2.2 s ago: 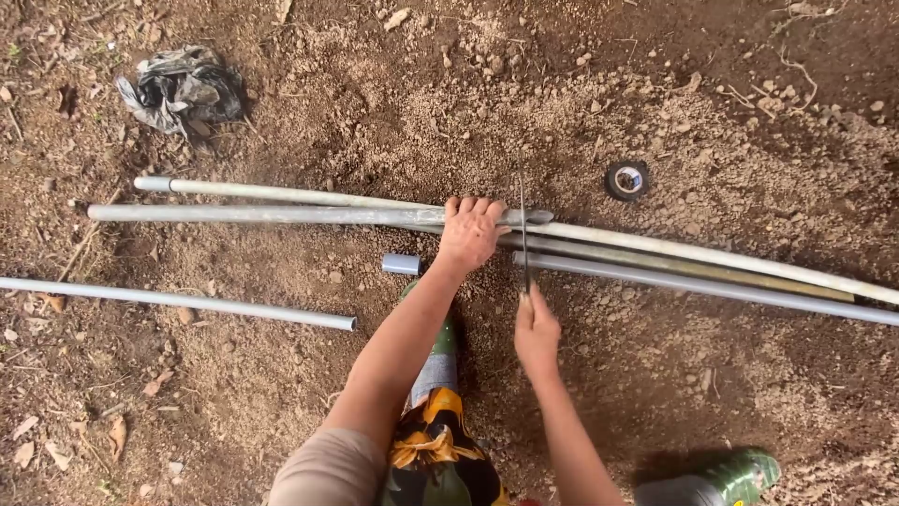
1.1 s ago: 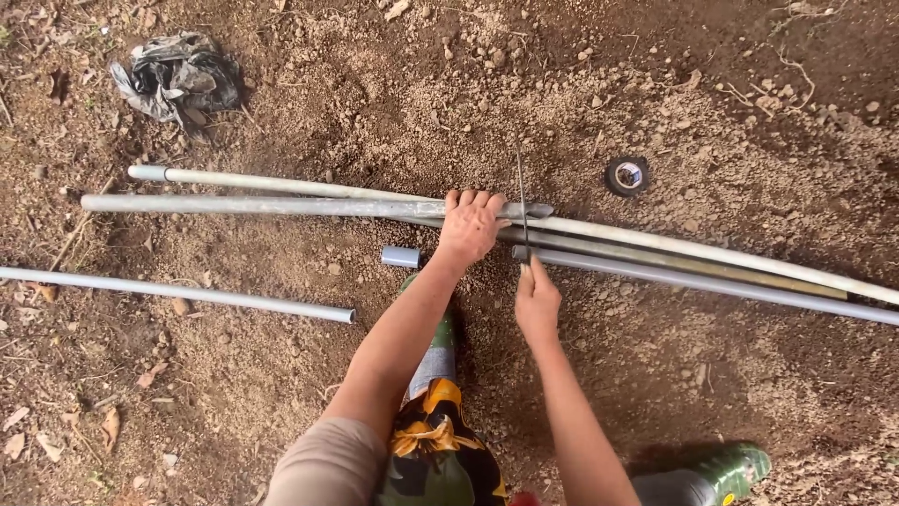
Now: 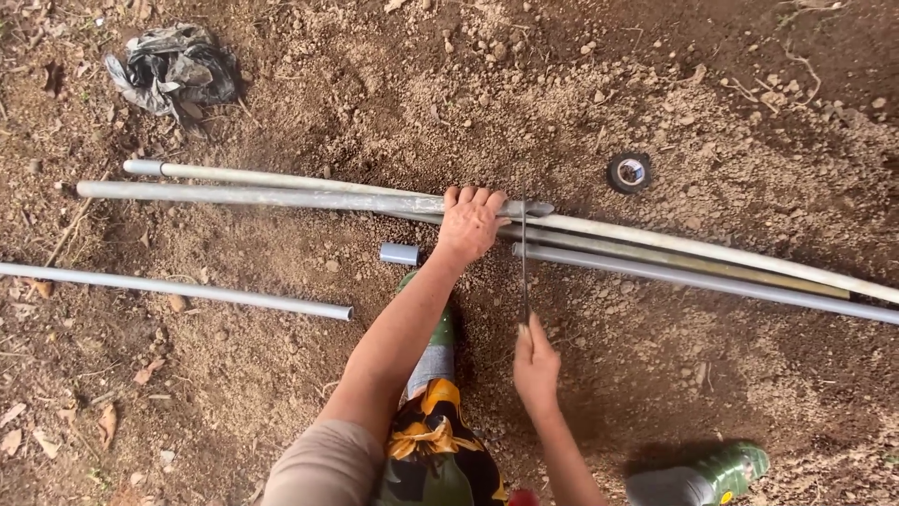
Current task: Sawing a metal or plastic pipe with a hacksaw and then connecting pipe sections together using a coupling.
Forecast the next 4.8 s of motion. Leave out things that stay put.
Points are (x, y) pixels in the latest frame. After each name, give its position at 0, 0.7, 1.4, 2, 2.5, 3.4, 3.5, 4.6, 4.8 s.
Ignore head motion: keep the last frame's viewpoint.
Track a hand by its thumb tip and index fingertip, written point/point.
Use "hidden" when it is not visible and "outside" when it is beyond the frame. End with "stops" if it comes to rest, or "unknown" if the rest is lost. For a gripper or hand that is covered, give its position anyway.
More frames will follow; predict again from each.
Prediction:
hacksaw blade: (524, 264) (521, 256) (522, 233) (524, 244) (524, 268) (525, 230) (524, 212) (524, 261) (523, 210)
right hand: (518, 334)/(527, 315) (512, 325)/(521, 307) (520, 307)/(524, 284) (518, 312)/(526, 294) (521, 341)/(526, 316) (518, 299)/(527, 283) (520, 280)/(526, 259) (518, 333)/(526, 312) (519, 275)/(525, 253)

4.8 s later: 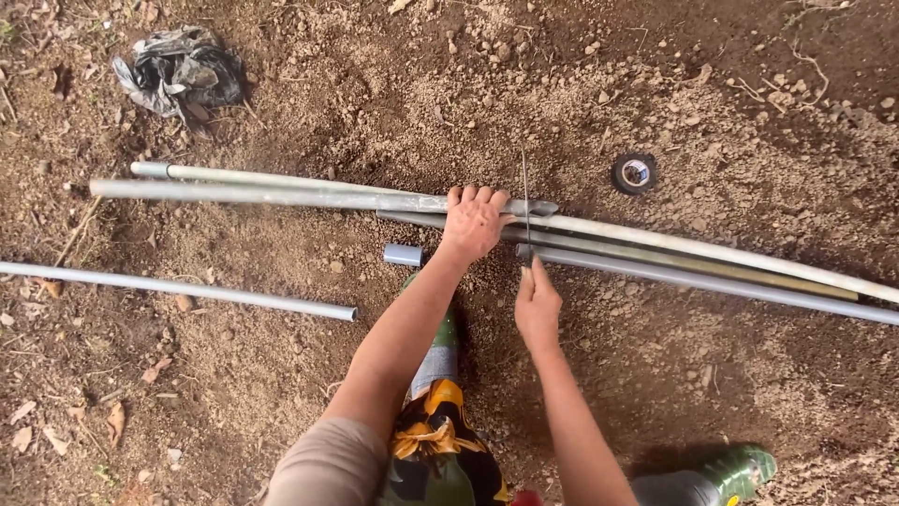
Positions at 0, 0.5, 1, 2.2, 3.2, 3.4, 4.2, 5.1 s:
weathered grey pipe with a slanted tip: (323, 198) (322, 194) (322, 193) (308, 207) hidden hidden outside (578, 376)
hacksaw blade: (527, 209) (527, 241) (528, 266) (591, 295) outside outside (857, 481) outside
left hand: (511, 219)/(503, 198) (510, 221)/(505, 198) (512, 219)/(505, 196) (499, 251)/(494, 224) unknown
right hand: (522, 275)/(529, 254) (519, 314)/(529, 295) (522, 343)/(530, 321) (589, 399)/(602, 361) outside outside outside outside

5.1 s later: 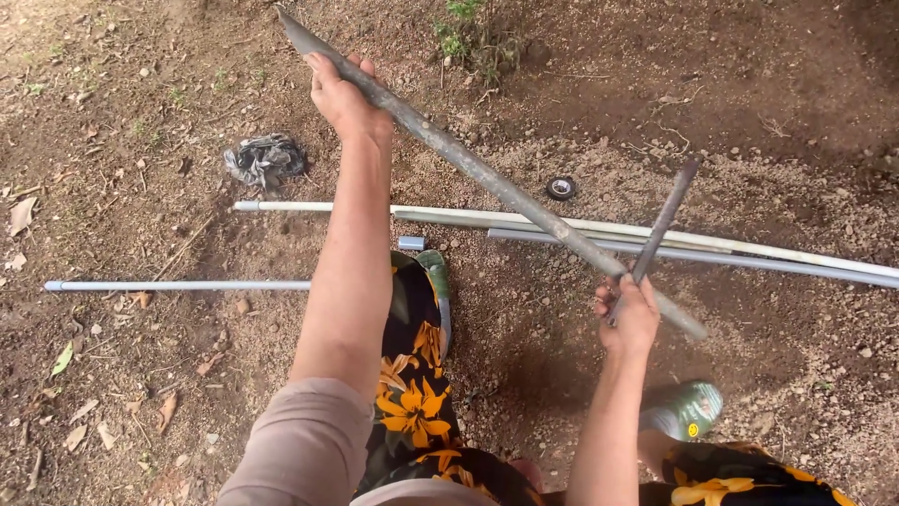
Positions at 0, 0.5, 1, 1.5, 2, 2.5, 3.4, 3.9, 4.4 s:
weathered grey pipe with a slanted tip: (492, 180) (526, 203) (503, 163) (459, 155) (447, 107) (360, 182) (367, 222) (366, 211) (370, 200)
hacksaw blade: (656, 236) (728, 232) (663, 246) (611, 227) (608, 234) (599, 237) (511, 221) (509, 213) (514, 211)
left hand: (313, 57)/(331, 52) (320, 78)/(342, 78) (408, 54)/(408, 41) (393, 40)/(386, 26) (447, 15)/outside (486, 180)/(502, 159) (439, 220)/(459, 206) (455, 224)/(466, 211) (494, 219)/(492, 206)
right hand: (626, 278)/(629, 264) (664, 280)/(670, 266) (616, 279)/(626, 263) (585, 275)/(584, 258) (594, 278)/(586, 266) (594, 280)/(571, 287) (514, 270)/(517, 261) (512, 258)/(513, 251) (517, 253)/(517, 247)

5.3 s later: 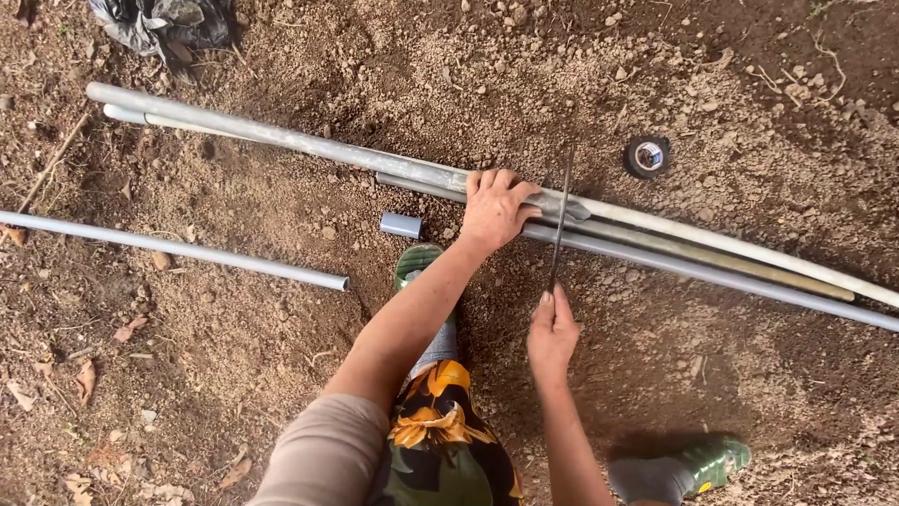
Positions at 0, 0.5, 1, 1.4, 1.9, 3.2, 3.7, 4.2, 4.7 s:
hacksaw blade: (562, 221) (562, 221) (566, 217) (566, 220) (567, 212) (569, 203) (566, 215) (564, 235) (564, 233)
right hand: (545, 300)/(549, 284) (547, 306)/(549, 291) (551, 299)/(555, 283) (545, 302)/(549, 291) (547, 294)/(551, 279) (553, 284)/(557, 264) (545, 298)/(551, 283) (546, 319)/(548, 301) (549, 319)/(552, 299)

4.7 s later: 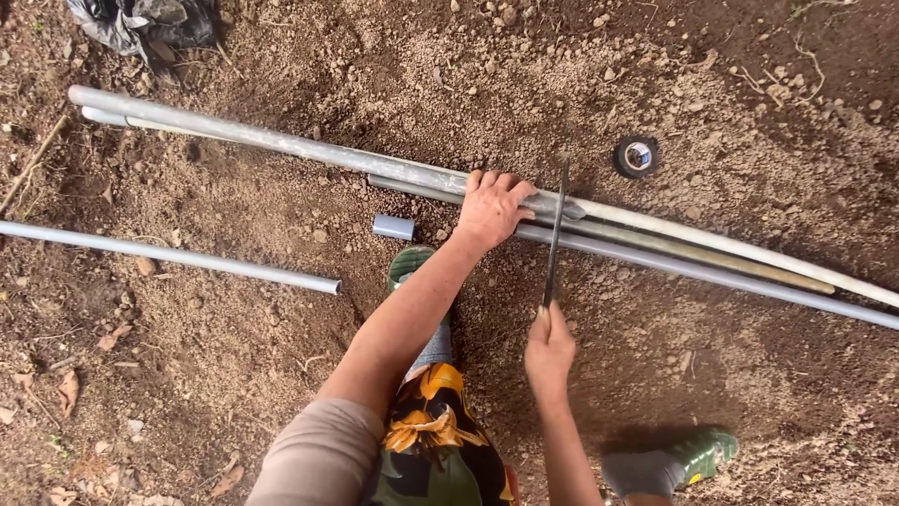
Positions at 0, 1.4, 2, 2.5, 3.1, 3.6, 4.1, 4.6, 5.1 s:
hacksaw blade: (556, 233) (561, 191) (561, 191) (558, 215) (559, 217) (554, 249) (554, 245) (556, 233) (562, 209)
right hand: (543, 319)/(545, 298) (547, 273)/(551, 254) (547, 273)/(550, 258) (541, 294)/(546, 276) (541, 300)/(546, 282) (534, 330)/(542, 313) (535, 326)/(540, 309) (535, 314)/(542, 295) (541, 288)/(547, 274)

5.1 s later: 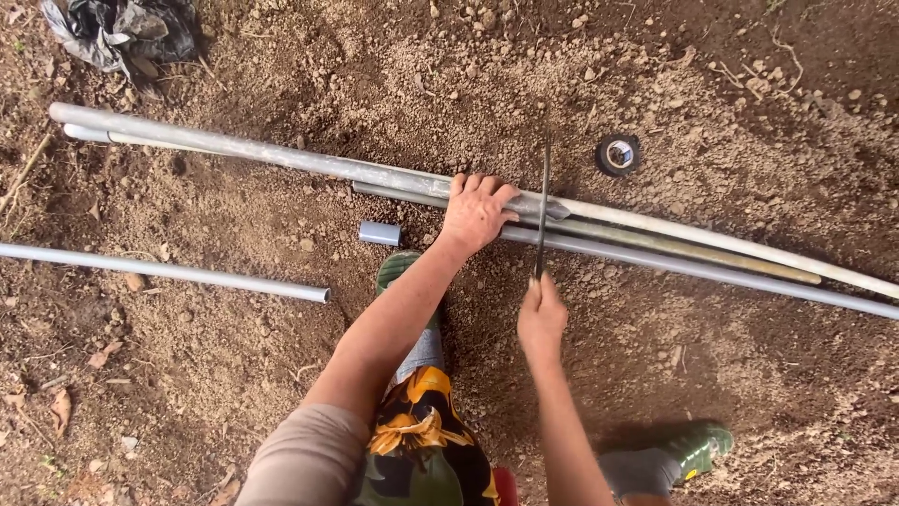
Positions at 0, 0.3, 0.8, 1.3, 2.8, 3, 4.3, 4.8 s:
weathered grey pipe with a slanted tip: (309, 162) (309, 162) (312, 163) (309, 162) (290, 175) (285, 172) (277, 171) (274, 171)
hacksaw blade: (544, 209) (538, 240) (539, 258) (539, 246) (489, 230) (488, 237) (491, 232) (490, 248)
left hand: (514, 218)/(511, 196) (514, 218)/(511, 197) (518, 217)/(513, 194) (512, 218)/(511, 195) (475, 223)/(470, 185) (475, 212)/(473, 183) (475, 215)/(468, 191) (474, 214)/(466, 194)
right hand: (526, 288)/(533, 274) (522, 321)/(528, 306) (527, 341)/(534, 321) (521, 327)/(530, 310) (485, 303)/(496, 286) (488, 311)/(495, 291) (487, 314)/(495, 294) (485, 328)/(489, 307)

